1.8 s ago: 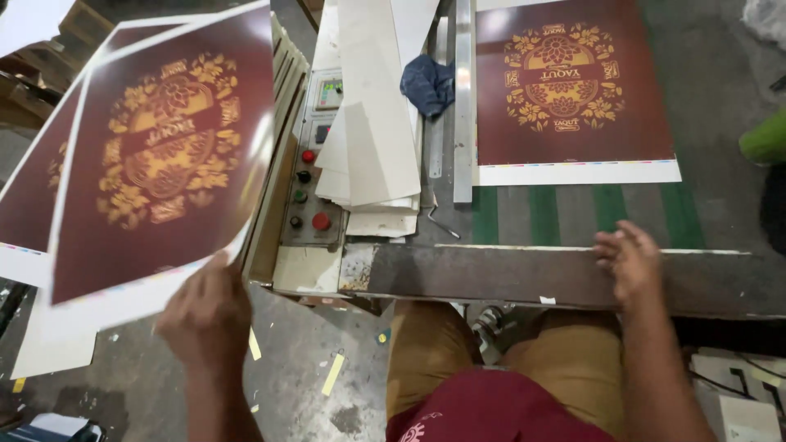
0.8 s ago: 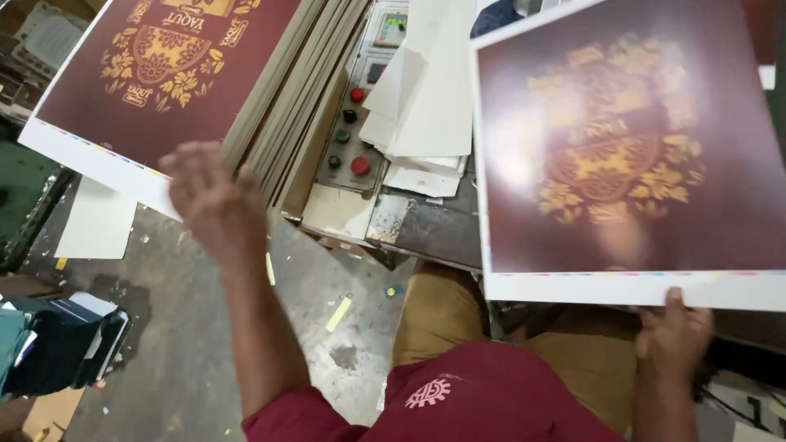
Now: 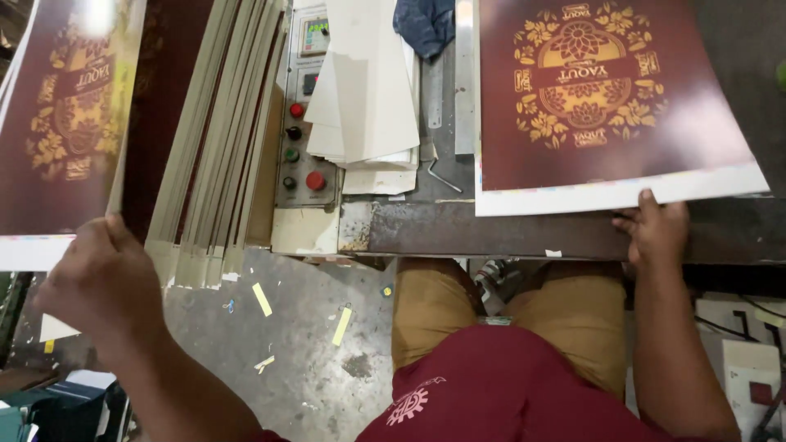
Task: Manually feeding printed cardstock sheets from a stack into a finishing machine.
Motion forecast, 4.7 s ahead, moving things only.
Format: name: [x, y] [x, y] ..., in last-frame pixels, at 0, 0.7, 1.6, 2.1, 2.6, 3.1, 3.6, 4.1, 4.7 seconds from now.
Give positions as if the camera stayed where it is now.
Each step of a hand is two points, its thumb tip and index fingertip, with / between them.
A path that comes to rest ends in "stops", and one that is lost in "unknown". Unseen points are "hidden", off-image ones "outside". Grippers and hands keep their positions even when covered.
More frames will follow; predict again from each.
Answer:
maroon and gold printed sheet: [592, 83] [577, 3] [577, 3] hidden hidden hidden hidden hidden hidden
maroon and gold printed sheet: [74, 92] [365, 95] [601, 133] [610, 127] [625, 12] [625, 12] [625, 12] [625, 12] hidden
maroon and gold printed sheet: [160, 104] [160, 104] [160, 104] [88, 92] [188, 116] [358, 113] [511, 125] [604, 149] [581, 115]
maroon and gold printed sheet: hidden hidden hidden [85, 77] [85, 77] [85, 77] [85, 77] [85, 77] [148, 102]
left hand: [105, 234]/[109, 251] [496, 212]/[493, 195] [156, 253]/[105, 259] [113, 247]/[110, 270] [295, 218]/[296, 218] [523, 233]/[505, 236] [212, 197]/[214, 191] [147, 244]/[119, 234] [231, 208]/[230, 229]
right hand: [643, 191]/[648, 184] [471, 276]/[477, 223] [687, 272]/[691, 256] [672, 249]/[673, 237] [651, 214]/[667, 201] [481, 266]/[482, 259] [611, 243]/[613, 231] [696, 278]/[700, 265] [653, 229]/[660, 218]

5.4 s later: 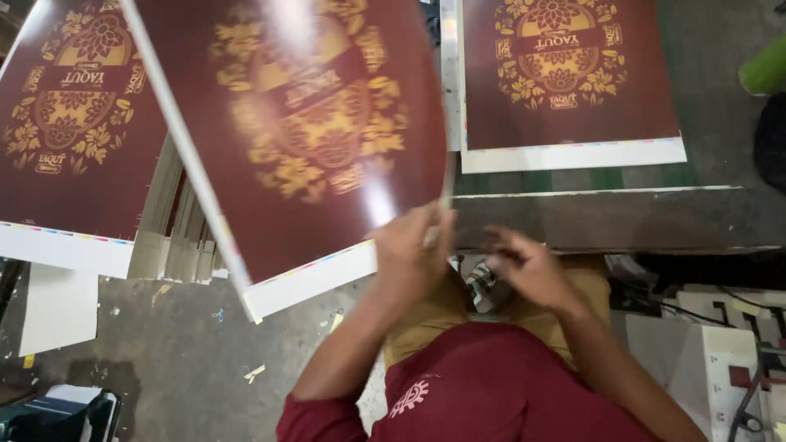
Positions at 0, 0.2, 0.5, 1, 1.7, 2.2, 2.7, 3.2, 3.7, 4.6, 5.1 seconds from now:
maroon and gold printed sheet: [309, 96] [383, 99] [433, 121] [537, 145] [582, 155] [554, 84] [523, 36] [523, 36] [523, 36] hidden hidden
maroon and gold printed sheet: [76, 88] [76, 88] [76, 88] [76, 88] [91, 106] [94, 146] [211, 131] [421, 79] [530, 137] [573, 138] [560, 84]
maroon and gold printed sheet: hidden hidden hidden hidden [37, 104] [37, 104] [37, 104] [37, 104] [37, 104] [104, 129] [92, 135]
left hand: [450, 215]/[446, 208] [518, 237]/[505, 228] [440, 223]/[426, 195] [139, 241]/[75, 251] [82, 244]/[94, 267] [245, 229]/[236, 239] [363, 232]/[358, 224] [437, 210]/[426, 183] [171, 236]/[104, 243] [159, 248]/[165, 259] [177, 264]/[184, 272]
right hand: [490, 259]/[487, 230] [471, 265]/[484, 238] [542, 238]/[539, 232] [653, 265]/[653, 251] [682, 284]/[683, 272] [636, 175]/[638, 169] [522, 222]/[517, 206] [524, 235]/[521, 231] [633, 252]/[638, 239] [660, 258]/[666, 243] [632, 186]/[635, 179]

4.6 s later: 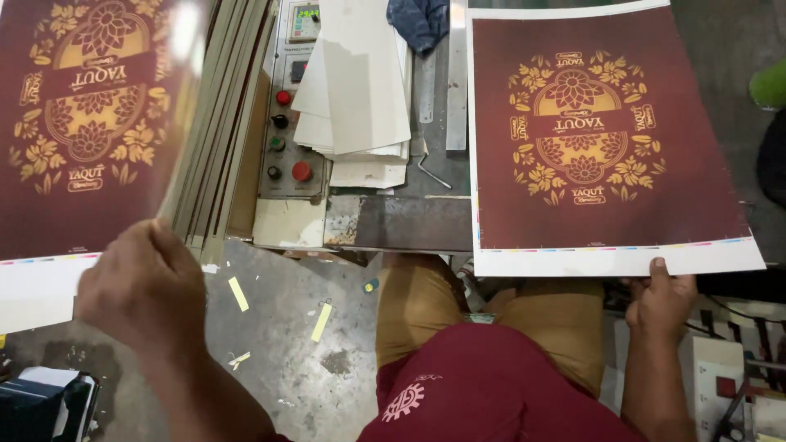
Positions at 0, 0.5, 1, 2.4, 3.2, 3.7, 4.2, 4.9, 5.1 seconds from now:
maroon and gold printed sheet: [585, 133] [575, 75] outside outside hidden hidden hidden hidden hidden
maroon and gold printed sheet: [88, 92] [74, 98] [16, 98] [593, 98] [589, 20] outside outside outside hidden
maroon and gold printed sheet: hidden hidden outside outside [25, 69] [171, 112] [482, 75] [649, 127] [648, 103]
left hand: [147, 228]/[153, 240] [167, 246]/[174, 254] [166, 248]/[170, 259] [142, 227]/[84, 232] [51, 247]/[58, 264] [356, 184]/[359, 176] [415, 216]/[408, 181] [118, 249]/[98, 251] [109, 246]/[104, 251]
right hand: [658, 258]/[665, 243] [636, 184]/[638, 177] [625, 83]/[612, 87] [649, 233]/[657, 219] [633, 112]/[625, 110] [478, 224]/[475, 202] [543, 219]/[540, 213] [656, 247]/[664, 234] [635, 216]/[639, 207]

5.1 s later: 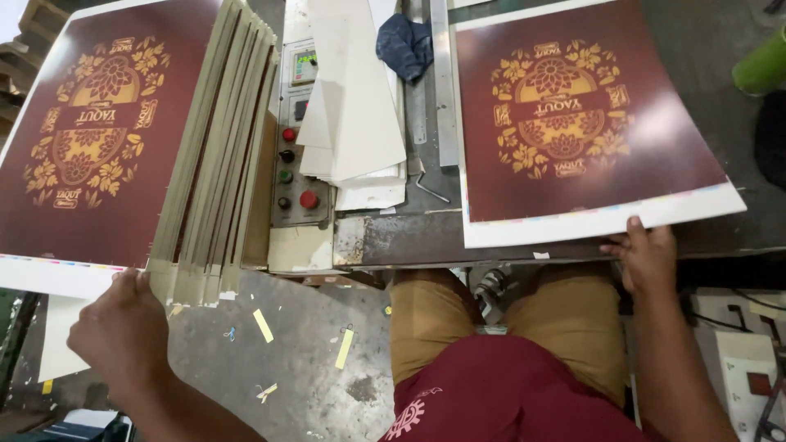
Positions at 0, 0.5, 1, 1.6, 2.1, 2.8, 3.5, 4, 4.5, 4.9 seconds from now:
maroon and gold printed sheet: [565, 113] [567, 20] [567, 20] [567, 20] hidden hidden hidden hidden hidden hidden
maroon and gold printed sheet: [92, 125] [68, 122] [247, 166] [471, 119] [571, 147] [552, 79] [554, 6] [554, 6] [554, 6] hidden
maroon and gold printed sheet: hidden [88, 112] [88, 112] [88, 112] [88, 112] [85, 131] [279, 156] [444, 128] [584, 140] [576, 122]
left hand: [139, 279]/[134, 284] [79, 280]/[91, 297] [422, 209]/[423, 214] [239, 212]/[220, 201] [144, 275]/[104, 281] [92, 297]/[93, 319] [458, 214]/[448, 231] [280, 232]/[271, 220] [162, 283]/[123, 287] [163, 282]/[121, 286]
right hand: [633, 219]/[636, 210] [624, 167]/[622, 156] [455, 264]/[447, 238] [584, 234]/[587, 220] [661, 265]/[670, 251] [620, 167]/[622, 160] [444, 286]/[439, 247] [573, 242]/[566, 234] [667, 267]/[667, 257] [633, 240]/[635, 229]

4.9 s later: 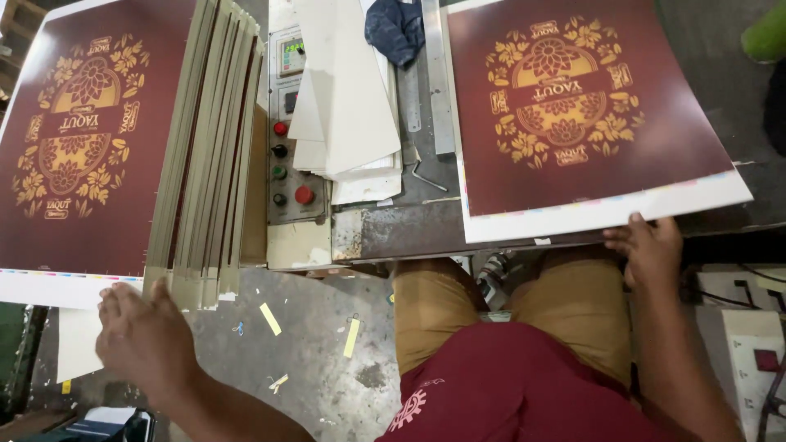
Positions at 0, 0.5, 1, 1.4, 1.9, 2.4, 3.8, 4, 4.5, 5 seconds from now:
maroon and gold printed sheet: [567, 96] [602, 5] [602, 5] [602, 5] [602, 5] hidden hidden hidden hidden hidden
maroon and gold printed sheet: [79, 129] [73, 134] [211, 146] [326, 108] [526, 104] [578, 108] outside outside outside hidden
maroon and gold printed sheet: hidden outside outside outside outside outside [214, 172] [307, 147] [518, 118] [513, 109]
maroon and gold printed sheet: hidden hidden hidden hidden hidden hidden [49, 123] [49, 123] [49, 123] [74, 124]
left hand: [159, 282]/[117, 288] [74, 289]/[73, 315] [319, 203]/[315, 204] [501, 211]/[482, 185] [163, 243]/[159, 241] [140, 293]/[120, 299] [498, 222]/[476, 199] [360, 206]/[342, 179] [154, 276]/[95, 288] [131, 295]/[126, 304]
right hand: [635, 216]/[638, 205] [614, 188]/[628, 173] [493, 218]/[486, 199] [474, 235]/[470, 234] [623, 224]/[622, 214] [660, 233]/[661, 223] [498, 220]/[477, 215] [536, 217]/[531, 210] [668, 235]/[670, 222] [658, 219]/[661, 207]

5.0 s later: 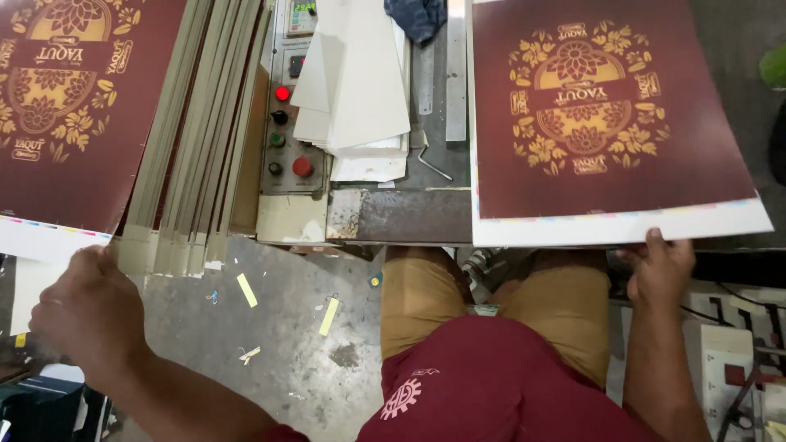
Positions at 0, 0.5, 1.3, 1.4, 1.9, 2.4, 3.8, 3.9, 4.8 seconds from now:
maroon and gold printed sheet: [589, 101] outside outside outside outside hidden hidden hidden hidden
maroon and gold printed sheet: [55, 64] [33, 68] [366, 117] [413, 118] [589, 129] [592, 111] outside outside hidden
maroon and gold printed sheet: hidden [41, 61] [41, 61] [41, 61] [41, 61] [75, 67] [428, 102] [475, 102] [588, 120]
maroon and gold printed sheet: hidden hidden hidden hidden hidden hidden [35, 55] [35, 55] [71, 67]
left hand: [109, 261]/[103, 270] [72, 250]/[81, 262] [445, 214]/[429, 195] [333, 199]/[324, 179] [142, 244]/[93, 242] [89, 269]/[86, 278] [386, 198]/[384, 189] [288, 200]/[273, 169] [79, 272]/[83, 294]
right hand: [655, 229]/[659, 217] [627, 185]/[640, 174] [519, 231]/[510, 225] [557, 231]/[556, 216] [685, 258]/[693, 242] [666, 233]/[675, 219] [550, 226]/[547, 218] [581, 230]/[578, 220] [649, 251]/[652, 242]

